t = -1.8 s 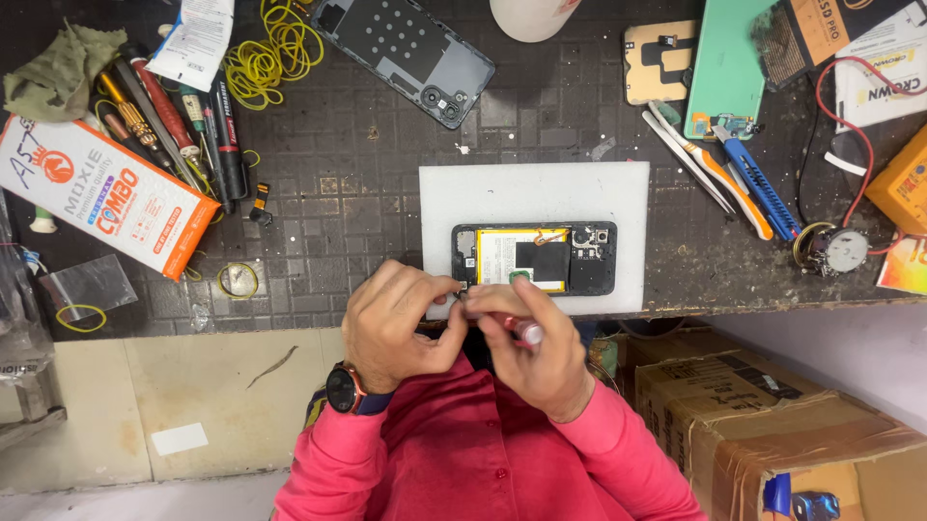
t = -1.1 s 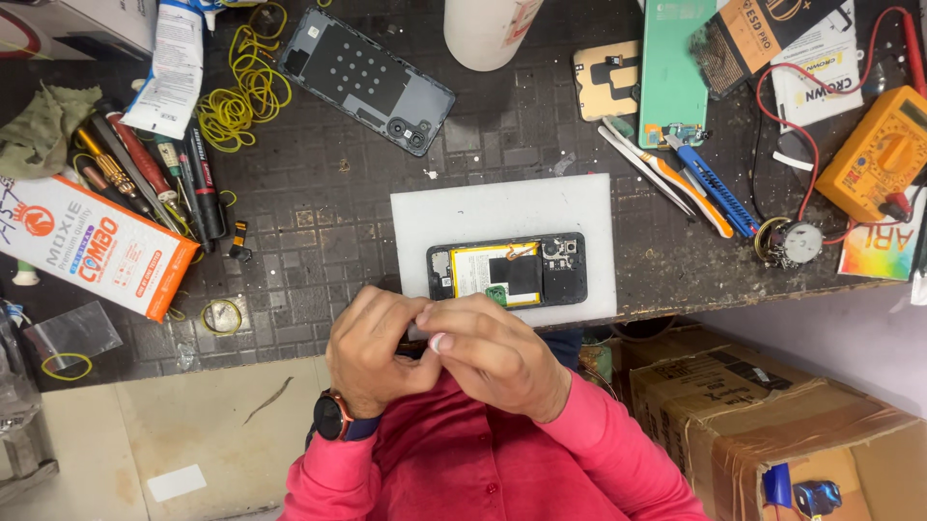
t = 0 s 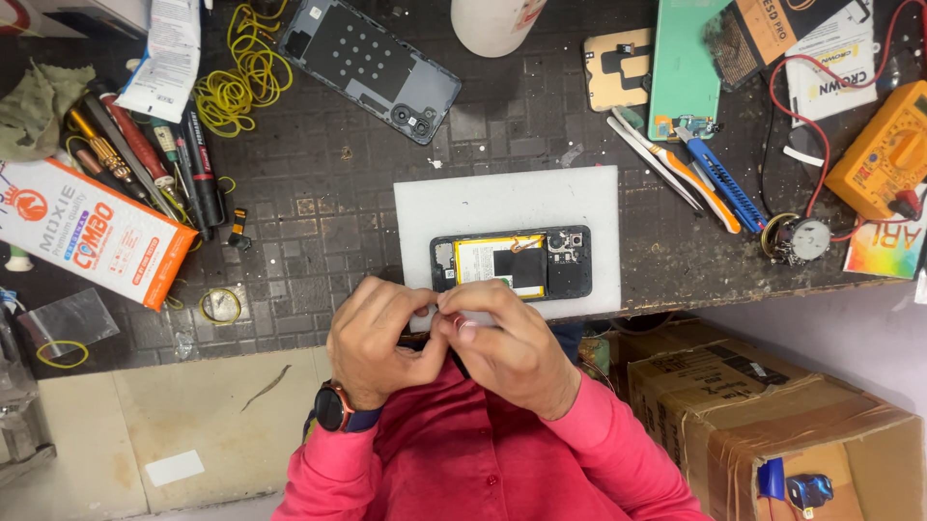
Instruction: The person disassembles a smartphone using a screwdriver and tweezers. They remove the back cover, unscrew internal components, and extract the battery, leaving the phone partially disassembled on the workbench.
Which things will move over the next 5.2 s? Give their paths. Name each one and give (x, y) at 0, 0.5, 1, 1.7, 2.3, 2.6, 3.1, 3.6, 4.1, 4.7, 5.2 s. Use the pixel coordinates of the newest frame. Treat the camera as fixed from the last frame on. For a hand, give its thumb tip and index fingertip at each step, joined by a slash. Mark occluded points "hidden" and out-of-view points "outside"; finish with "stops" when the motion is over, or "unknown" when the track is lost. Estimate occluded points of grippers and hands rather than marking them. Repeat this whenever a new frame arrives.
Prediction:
pink precision screwdriver: (462, 326) (506, 288) (620, 294) (671, 293) (637, 310) (518, 310) (502, 327) (480, 323) (481, 315) (494, 334) (511, 287)
left hand: (436, 314)/(428, 300) (439, 303)/(429, 300) (444, 304)/(437, 300) (457, 313)/(434, 299) (431, 295)/(428, 282) (427, 304)/(431, 288) (422, 306)/(427, 284) (413, 305)/(424, 280) (432, 309)/(432, 278) stops
right hand: (444, 326)/(467, 329) (484, 299)/(538, 272) (598, 291)/(682, 286) (648, 290)/(731, 292) (617, 308)/(700, 289) (516, 315)/(560, 301) (500, 336)/(514, 322) (494, 329)/(494, 337) (512, 317)/(502, 354) (498, 339)/(513, 324) (503, 291)/(514, 272)

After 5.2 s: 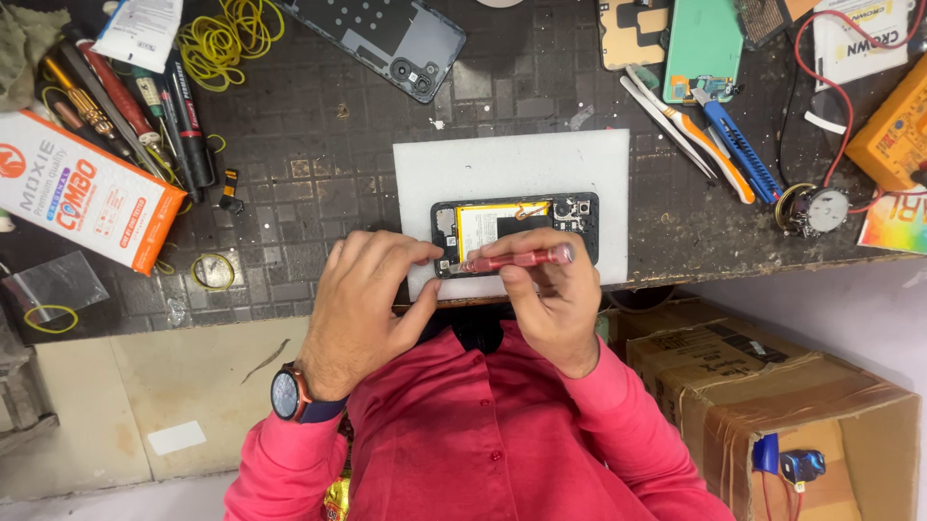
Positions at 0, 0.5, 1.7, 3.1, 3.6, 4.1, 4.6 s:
pink precision screwdriver: (516, 260) (502, 263) (453, 301) (510, 251) (651, 251) (678, 218) (686, 222)
smartphone with exposed battery: (514, 232) (514, 232) (514, 232) (514, 232) (514, 232) (531, 239) (493, 219)
left hand: (433, 283)/(431, 250) (432, 284)/(430, 250) (435, 286)/(432, 249) (447, 279)/(437, 261) (488, 280)/(473, 224) (515, 281)/(526, 203) (487, 274)/(481, 195)
right hand: (507, 265)/(519, 245) (494, 265)/(503, 245) (450, 289)/(458, 291) (505, 257)/(553, 220) (640, 249)/(719, 228) (683, 216)/(740, 191) (686, 217)/(750, 200)

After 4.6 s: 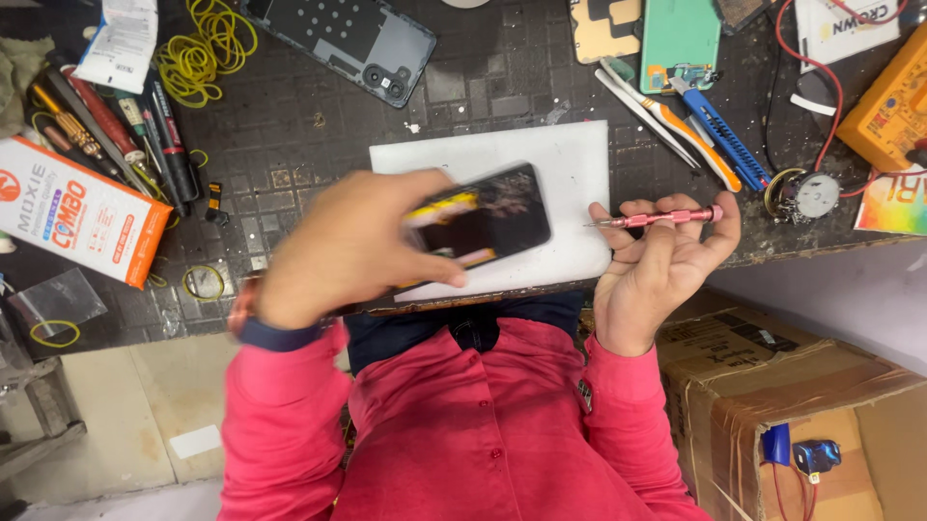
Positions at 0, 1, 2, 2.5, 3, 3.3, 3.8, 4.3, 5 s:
pink precision screwdriver: (659, 219) (651, 220) (659, 222) (634, 156) stops
smartphone with exposed battery: (466, 224) (292, 54) (170, 48) (351, 207) (452, 293) (454, 292) (450, 208) (436, 190) (438, 192)
left hand: (458, 280)/(448, 201) (269, 61)/(255, 33) (170, 43)/(142, 2) (323, 174)/(362, 171) (451, 265)/(461, 219) (382, 207)/(460, 228) (446, 192)/(448, 167) (441, 180)/(433, 155) (448, 179)/(437, 162)
right hand: (661, 213)/(725, 193) (654, 212)/(717, 192) (670, 211)/(717, 175) (634, 176)/(635, 154) (512, 275)/(504, 275) (506, 264)/(496, 266) (514, 233)/(495, 214) (506, 268)/(498, 259) (515, 273)/(514, 279)

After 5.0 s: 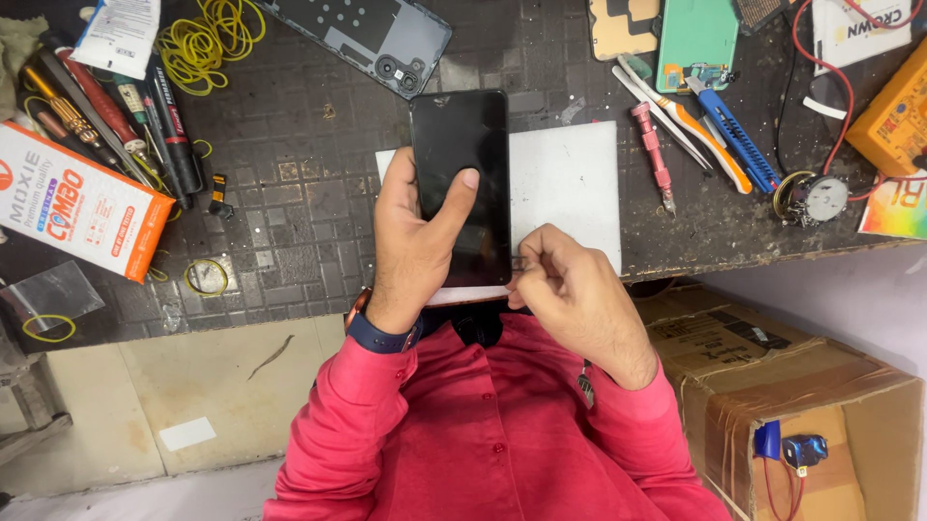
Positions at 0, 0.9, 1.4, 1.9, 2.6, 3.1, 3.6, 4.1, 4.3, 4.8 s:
smartphone with exposed battery: (461, 188) (463, 204) (448, 205) (423, 183) (474, 193) (479, 197) (478, 198) (484, 198) (498, 203) (504, 210)
small SIM card tray: (517, 263) hidden hidden (346, 36) stops
left hand: (470, 175)/(457, 156) (461, 179)/(444, 156) (442, 175)/(437, 142) (417, 165)/(420, 150) (511, 188)/(488, 128) (522, 195)/(497, 132) (520, 196)/(493, 131) (529, 208)/(503, 143) (528, 205)/(510, 144) (541, 240)/(521, 153)
right hand: (533, 271)/(531, 277) (391, 57)/(399, 32) (407, 60)/(419, 34) (554, 227)/(559, 210) (524, 278)/(522, 255) (528, 290)/(513, 251) (518, 284)/(510, 259) (525, 250)/(524, 230) (539, 203)/(543, 156) (562, 147)/(555, 138)

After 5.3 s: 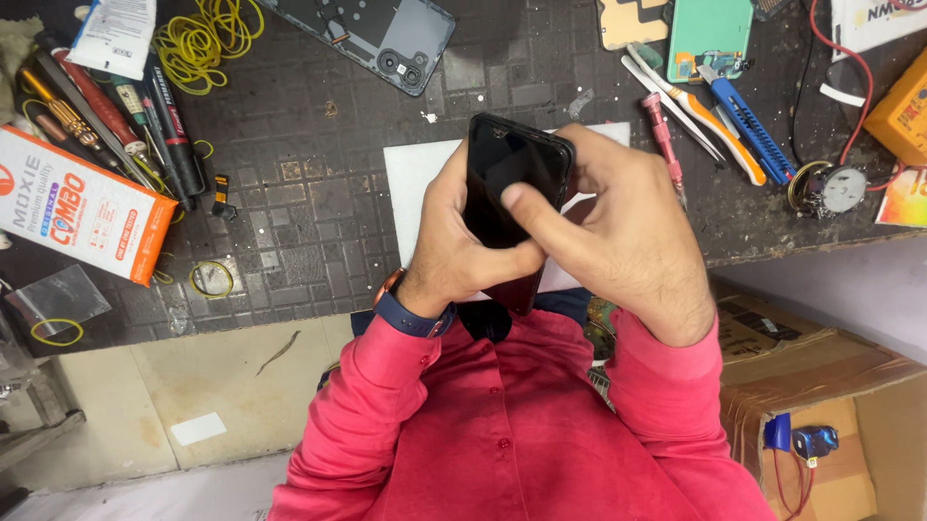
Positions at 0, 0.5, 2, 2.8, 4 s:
smartphone with exposed battery: (516, 210) (631, 223) (507, 207) stops
left hand: (541, 241)/(527, 166) (447, 152)/(483, 119) (515, 146)/(502, 132) (505, 159)/(481, 117) (516, 178)/(505, 138)
right hand: (524, 192)/(531, 165) (663, 261)/(711, 257) (547, 302)/(569, 272) (544, 308)/(559, 292) (549, 269)/(545, 243)

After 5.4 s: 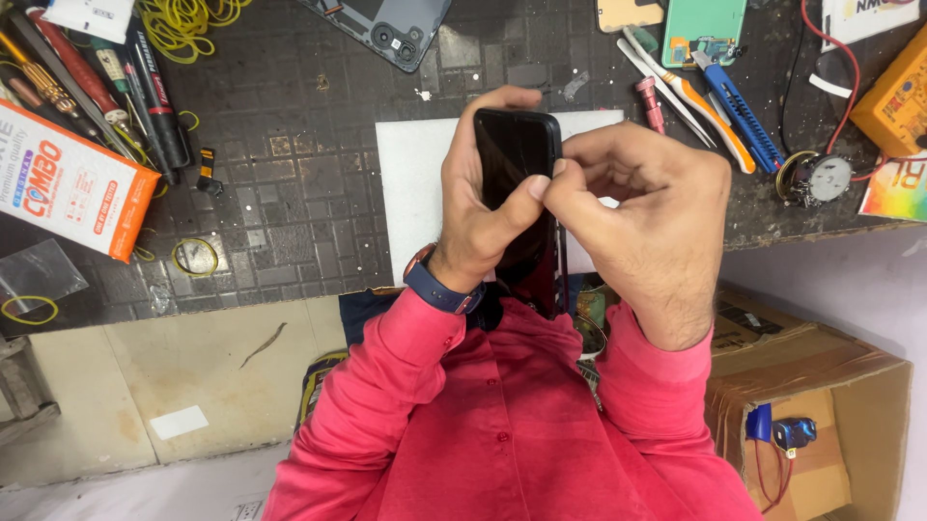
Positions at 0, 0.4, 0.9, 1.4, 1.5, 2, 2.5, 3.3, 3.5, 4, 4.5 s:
smartphone with exposed battery: (521, 205) (513, 202) (508, 205) (496, 208) (490, 207) (468, 197) (462, 192) (458, 192) (456, 187) (449, 187) (478, 180)
black phone midframe: hidden hidden (541, 214) (548, 198) (549, 194) (517, 163) (480, 179) (520, 144) (527, 137) (552, 89) (368, 49)
left hand: (544, 181)/(524, 104) (547, 183)/(514, 95) (538, 182)/(505, 101) (514, 182)/(505, 103) (488, 174)/(503, 95) (433, 146)/(507, 118) (432, 148)/(469, 89) (406, 144)/(482, 111) (392, 143)/(476, 126) (385, 145)/(463, 55) (403, 132)/(480, 111)
right hand: (561, 167)/(562, 159) (544, 131)/(533, 88) (525, 123)/(510, 99) (532, 90)/(535, 92) (536, 80)/(534, 84) (532, 59)/(546, 40) (526, 242)/(558, 161) (580, 221)/(578, 208) (603, 200)/(596, 197) (664, 115)/(650, 116) (424, 7)/(431, 29)

